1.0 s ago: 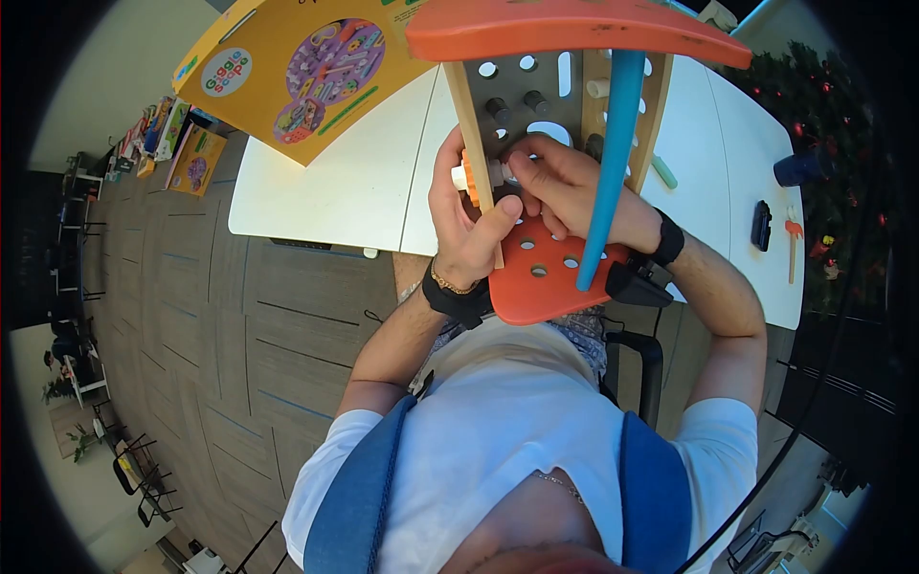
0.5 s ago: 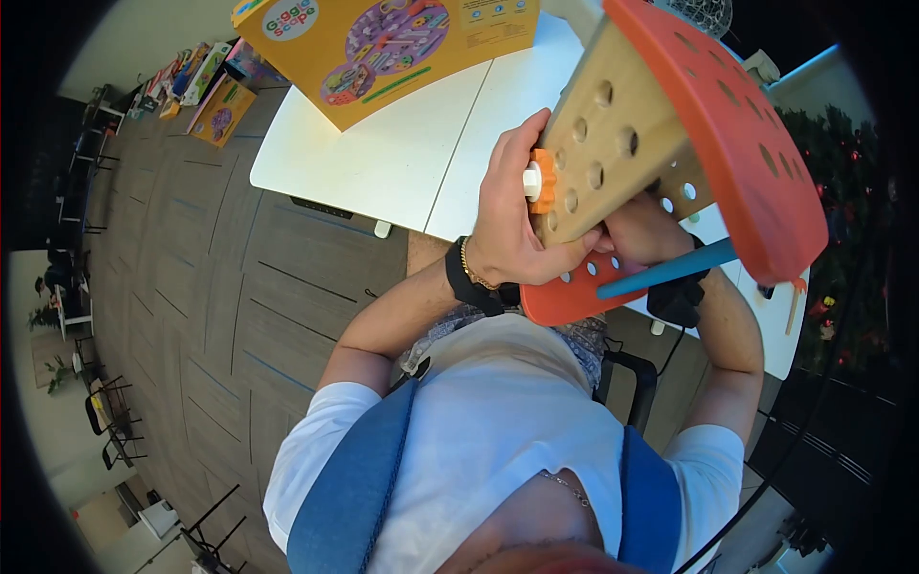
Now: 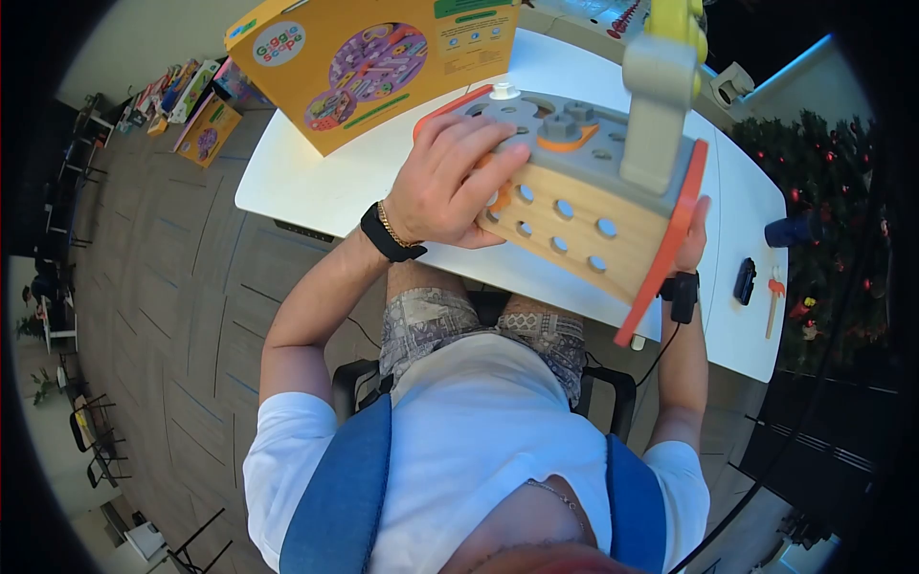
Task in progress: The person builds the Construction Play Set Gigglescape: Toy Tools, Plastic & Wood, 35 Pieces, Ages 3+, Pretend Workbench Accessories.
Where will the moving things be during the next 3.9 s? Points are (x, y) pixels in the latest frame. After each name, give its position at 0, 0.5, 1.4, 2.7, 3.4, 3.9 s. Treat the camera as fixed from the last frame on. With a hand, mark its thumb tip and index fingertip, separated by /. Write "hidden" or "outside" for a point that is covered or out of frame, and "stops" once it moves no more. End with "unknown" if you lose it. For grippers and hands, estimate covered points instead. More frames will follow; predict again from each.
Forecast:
wooden toy workbench with orange ends: (572, 194) (571, 142) (538, 125) (546, 124) stops
left hand: (521, 214)/(523, 140) (501, 135)/(532, 90) (481, 177)/(451, 121) (432, 141)/(452, 109) unknown
right hand: (682, 207)/(651, 189) (622, 207)/(618, 186) (633, 168)/(644, 162) (623, 186)/(620, 148) stops

